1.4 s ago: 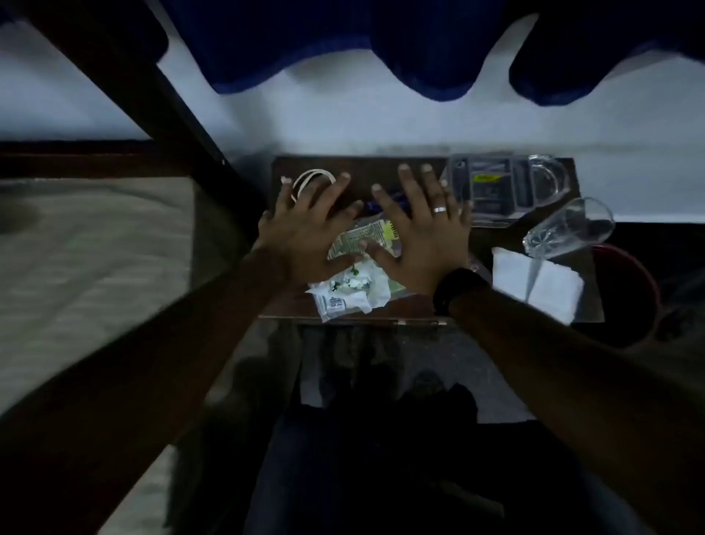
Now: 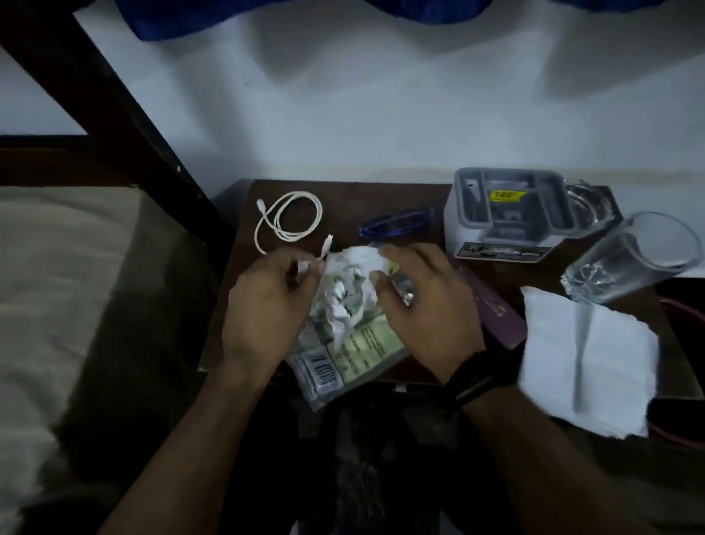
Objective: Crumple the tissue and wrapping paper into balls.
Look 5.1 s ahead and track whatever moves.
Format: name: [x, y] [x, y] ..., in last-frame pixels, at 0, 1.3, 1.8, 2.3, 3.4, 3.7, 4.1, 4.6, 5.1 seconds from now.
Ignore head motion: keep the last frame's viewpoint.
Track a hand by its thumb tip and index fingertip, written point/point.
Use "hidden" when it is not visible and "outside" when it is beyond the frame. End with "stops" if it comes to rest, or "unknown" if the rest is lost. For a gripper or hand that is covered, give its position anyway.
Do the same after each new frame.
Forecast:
crumpled white and green tissue paper: [348, 289] [378, 246] [382, 235] [376, 230] [363, 236] [373, 235] [367, 223] [386, 226] [384, 226]
left hand: [314, 267]/[311, 266] [384, 263]/[371, 249] [357, 238]/[347, 244] [345, 222]/[342, 230] [348, 221]/[331, 224] [341, 220]/[343, 227] [372, 255]/[374, 237] [357, 250]/[357, 230] [353, 239]/[354, 230]
right hand: [379, 271]/[381, 247] [390, 252]/[389, 244] [390, 250]/[389, 235] [394, 245]/[390, 237] [347, 255]/[365, 231] [374, 241]/[369, 234] [373, 220]/[363, 225] [395, 229]/[371, 240] [388, 230]/[383, 228]

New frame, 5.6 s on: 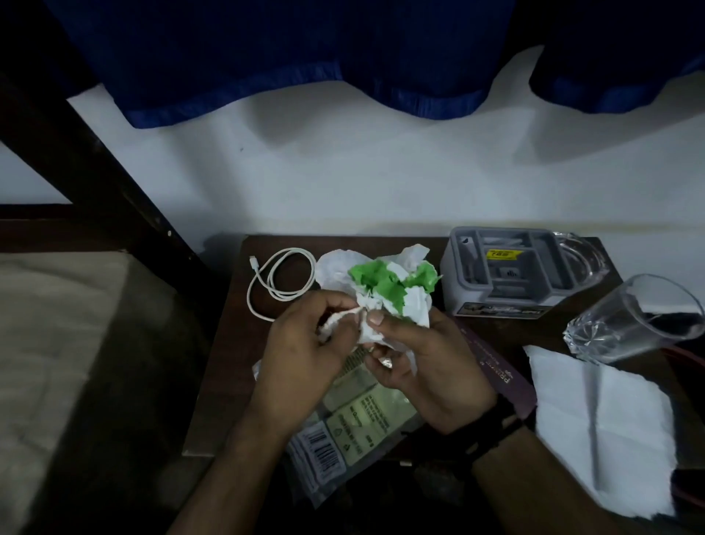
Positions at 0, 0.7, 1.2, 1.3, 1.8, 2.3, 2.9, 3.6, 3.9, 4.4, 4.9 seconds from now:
crumpled white and green tissue paper: [378, 291] [384, 293] [379, 299] [379, 300] [378, 311] [385, 312] [385, 307] [387, 299] [383, 306] [382, 303] [391, 299]
left hand: [354, 315]/[354, 305] [368, 322]/[370, 320] [358, 319]/[350, 300] [359, 319]/[337, 273] [366, 330]/[360, 260] [358, 326]/[375, 297] [350, 321]/[346, 292] [370, 315]/[378, 296] [372, 317]/[375, 297] [360, 309]/[350, 290] [350, 320]/[370, 297]
right hand: [364, 316]/[367, 299] [376, 313]/[374, 302] [371, 314]/[365, 302] [370, 316]/[364, 304] [366, 332]/[361, 297] [388, 304]/[376, 283] [364, 324]/[358, 295] [367, 333]/[362, 293] [406, 276]/[350, 290] [381, 314]/[365, 300] [381, 323]/[379, 306]

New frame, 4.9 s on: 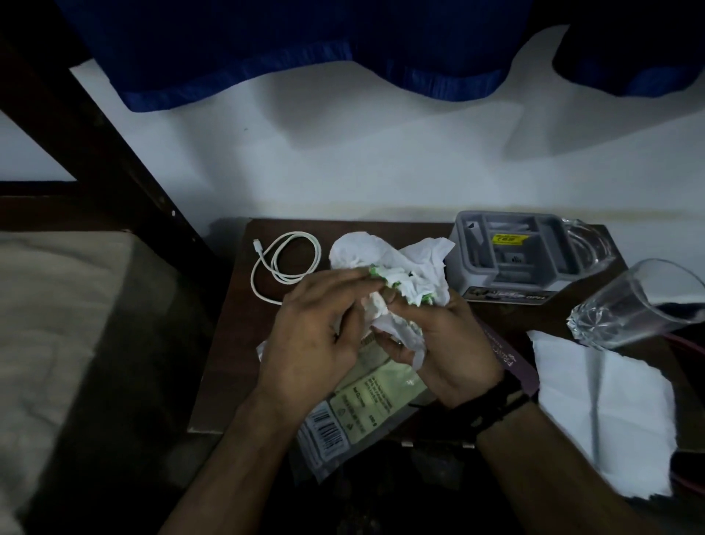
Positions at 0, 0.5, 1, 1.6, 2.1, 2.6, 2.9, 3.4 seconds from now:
crumpled white and green tissue paper: [397, 280] [413, 268] [440, 271] [422, 246] [381, 284] [312, 247] [357, 247] [399, 270]
clear plastic wrappers with yellow labels: [357, 399] [357, 399] [352, 396] [296, 290] [359, 243] [314, 246] [351, 241] [407, 287]
left hand: [355, 300]/[375, 278] [331, 346]/[321, 310] [301, 370]/[291, 352] [272, 307]/[270, 263] [361, 282]/[371, 266] [315, 274]/[323, 256] [338, 285]/[360, 275] [419, 334]/[391, 260]
right hand: [385, 305]/[384, 287] [410, 287]/[409, 270] [432, 284]/[429, 271] [437, 266]/[408, 246] [384, 297]/[377, 247] [455, 269]/[461, 244] [360, 344]/[415, 217] [417, 291]/[416, 257]

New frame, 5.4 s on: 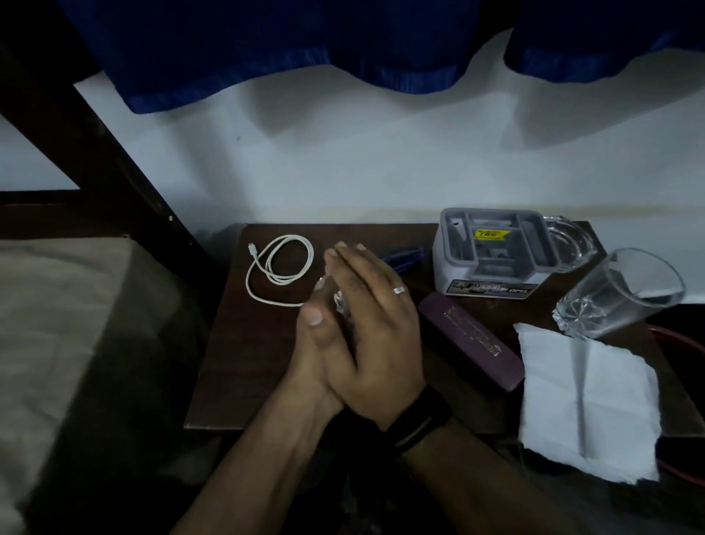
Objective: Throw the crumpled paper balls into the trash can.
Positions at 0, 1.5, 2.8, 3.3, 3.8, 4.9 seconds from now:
crumpled white and green tissue paper: [342, 302] [412, 274] hidden [366, 302] hidden hidden
clear plastic wrappers with yellow labels: [342, 302] [410, 287] [407, 320] [377, 319] hidden hidden
right hand: [316, 298]/[330, 253] [441, 215]/[420, 251] [432, 225]/[421, 293] [389, 238]/[372, 273] [377, 263]/[360, 272] [378, 257]/[385, 292]

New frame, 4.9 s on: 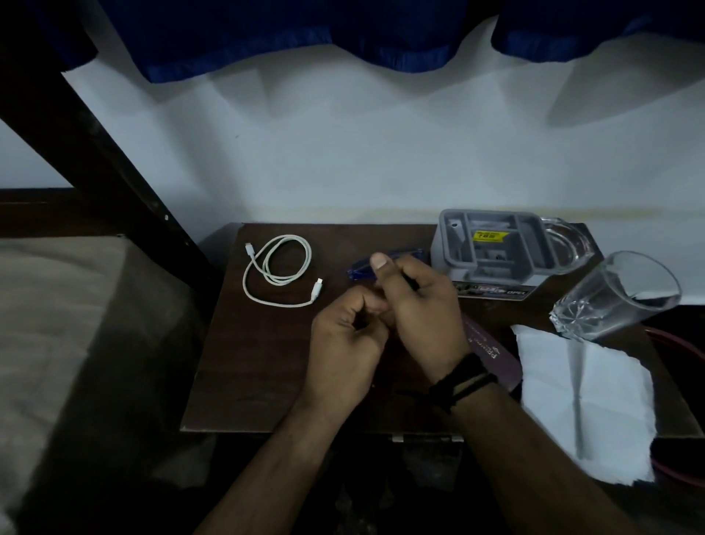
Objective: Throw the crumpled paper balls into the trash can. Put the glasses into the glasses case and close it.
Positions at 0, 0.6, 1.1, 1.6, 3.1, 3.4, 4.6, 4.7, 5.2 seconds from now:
purple glasses case: [488, 350] [488, 350] [488, 350] [488, 350] [488, 350] [488, 350] [488, 350] [488, 350] [452, 308]
left hand: [388, 321]/[397, 321] [456, 378]/[454, 379] outside outside outside outside [434, 321]/[425, 310] [430, 319]/[419, 311] [424, 303]/[415, 293]
right hand: [378, 258]/[384, 293] [478, 304]/[478, 367] outside outside outside outside [443, 332]/[442, 299] [445, 328]/[450, 294] [437, 332]/[450, 287]

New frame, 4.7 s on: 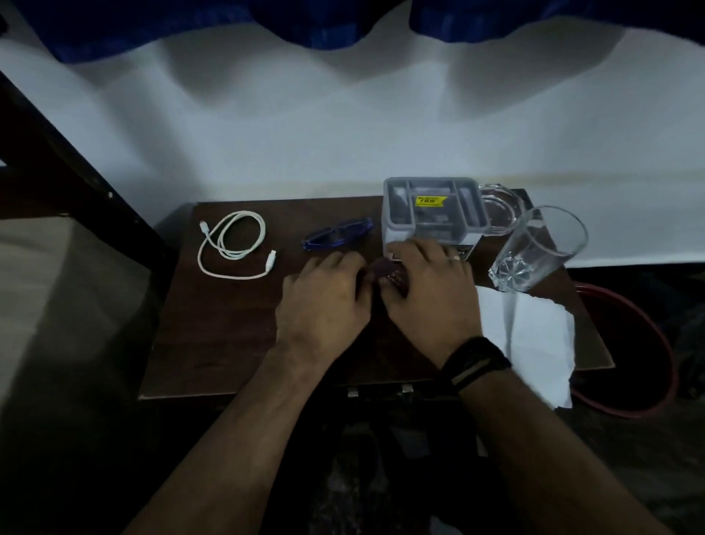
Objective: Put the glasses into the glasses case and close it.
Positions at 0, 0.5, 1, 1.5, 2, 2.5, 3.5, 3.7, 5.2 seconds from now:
purple glasses case: [390, 276] [387, 269] [350, 258] [351, 258] [363, 267] [361, 275] [371, 285] [372, 286] [368, 252]
blue-framed glasses: [338, 234] [338, 234] [338, 234] [338, 234] [338, 234] [338, 234] [338, 234] [340, 232] [367, 249]
left hand: [370, 276]/[362, 270] [366, 263]/[359, 255] [337, 259]/[340, 244] [348, 253]/[346, 230] [353, 280]/[354, 246] [341, 282]/[353, 258] [315, 277]/[327, 242] [312, 279]/[321, 246] [354, 276]/[359, 238]
right hand: [386, 285]/[391, 254] [380, 290]/[393, 248] [344, 270]/[356, 238] [350, 258]/[357, 247] [353, 264]/[355, 253] [354, 264]/[358, 255] [387, 272]/[387, 274] [386, 272]/[390, 276] [378, 254]/[346, 238]

